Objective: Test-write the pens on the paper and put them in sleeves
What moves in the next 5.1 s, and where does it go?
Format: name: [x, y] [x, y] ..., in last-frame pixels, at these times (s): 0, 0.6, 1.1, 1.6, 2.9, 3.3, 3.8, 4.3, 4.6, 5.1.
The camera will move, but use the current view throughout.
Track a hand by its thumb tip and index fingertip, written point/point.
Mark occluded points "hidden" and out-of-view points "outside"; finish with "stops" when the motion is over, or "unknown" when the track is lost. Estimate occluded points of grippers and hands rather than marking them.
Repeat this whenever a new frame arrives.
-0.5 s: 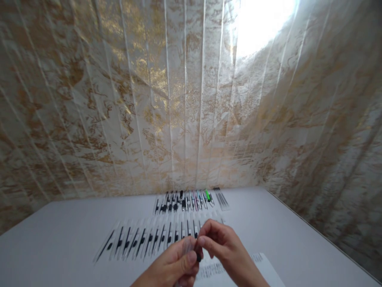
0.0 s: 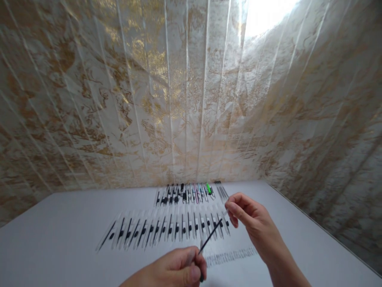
clear pen barrel: [189, 261] [175, 278] [170, 263] [168, 262] [181, 253] [181, 254] [182, 257] [181, 253] stops
small black pen end cap: [202, 277] [197, 266] [189, 247] [188, 241] [194, 240] [191, 246] hidden hidden hidden [186, 252]
left hand: [202, 270]/[205, 278] [200, 262]/[198, 268] [195, 250]/[191, 250] [192, 241]/[190, 241] [196, 272]/[198, 260] [197, 276]/[203, 260] [189, 258]/[191, 250] [186, 249]/[187, 241] [182, 251]/[186, 240] [180, 252]/[185, 237]
right hand: [227, 202]/[229, 211] [203, 229]/[201, 228] [211, 241]/[205, 233] [209, 235]/[203, 236] [195, 245]/[190, 244] [191, 251]/[190, 251] [184, 241]/[186, 264] [183, 243]/[185, 259] [184, 237]/[190, 263] [185, 235]/[191, 263]

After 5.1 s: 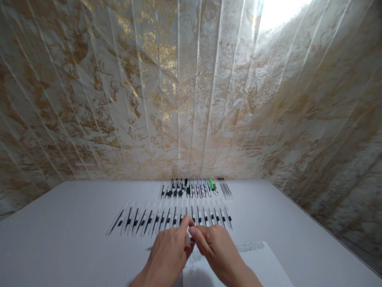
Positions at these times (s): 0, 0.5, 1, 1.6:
right hand: [191, 225]/[197, 250] [191, 235]/[192, 242] [191, 230]/[193, 244] [190, 231]/[194, 247]

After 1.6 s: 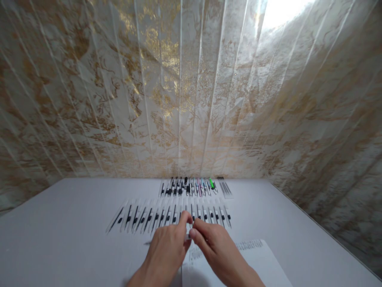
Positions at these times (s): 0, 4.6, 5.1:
clear pen barrel: [186, 237] [219, 265] [219, 264]
right hand: [190, 228]/[193, 243] [199, 260]/[200, 269] [199, 262]/[201, 269]

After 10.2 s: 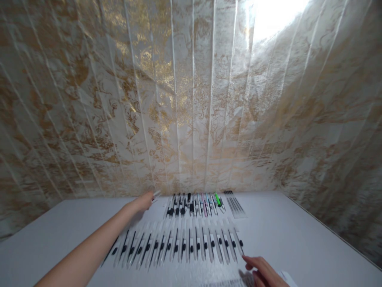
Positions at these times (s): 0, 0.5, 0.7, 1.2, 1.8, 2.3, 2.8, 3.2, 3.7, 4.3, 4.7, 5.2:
clear pen barrel: [155, 195] [165, 198] [166, 198] [205, 261] [198, 270] [197, 268] [195, 247] [187, 243] [204, 258] [208, 264] [205, 266] [203, 263]
black ink refill: hidden hidden hidden outside [233, 242] [233, 236] hidden hidden hidden hidden hidden hidden
small black pen end cap: hidden hidden hidden [195, 276] [193, 283] [192, 286] [198, 267] [196, 255] [227, 240] [223, 251] [219, 256] hidden
left hand: [158, 202]/[157, 199] [166, 205]/[166, 200] [168, 203]/[166, 200] outside/[212, 285] outside/[208, 286] outside [204, 244]/[205, 253] [195, 237]/[195, 242] [214, 263]/[209, 264] [215, 276]/[210, 271] [212, 277]/[208, 272] [209, 275]/[206, 266]

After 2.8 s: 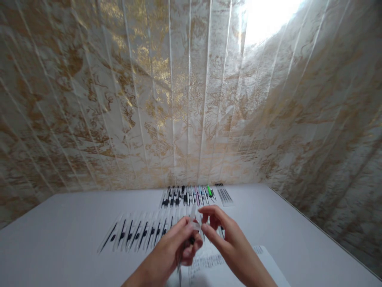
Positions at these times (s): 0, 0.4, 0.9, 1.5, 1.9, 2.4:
clear pen barrel: [189, 226] [182, 224] [197, 234] [200, 238] [197, 240] [196, 238]
small black pen end cap: [192, 240] [189, 233] [216, 218] [212, 227] [208, 232] hidden
left hand: [196, 222]/[197, 231] [190, 217]/[189, 224] [204, 236]/[200, 239] [205, 247]/[201, 244] [203, 248]/[200, 245] [200, 248]/[198, 241]
right hand: [202, 224]/[199, 216] [195, 235]/[189, 238] [219, 221]/[215, 223] [215, 227]/[209, 231] [208, 231]/[210, 237] [202, 227]/[209, 245]

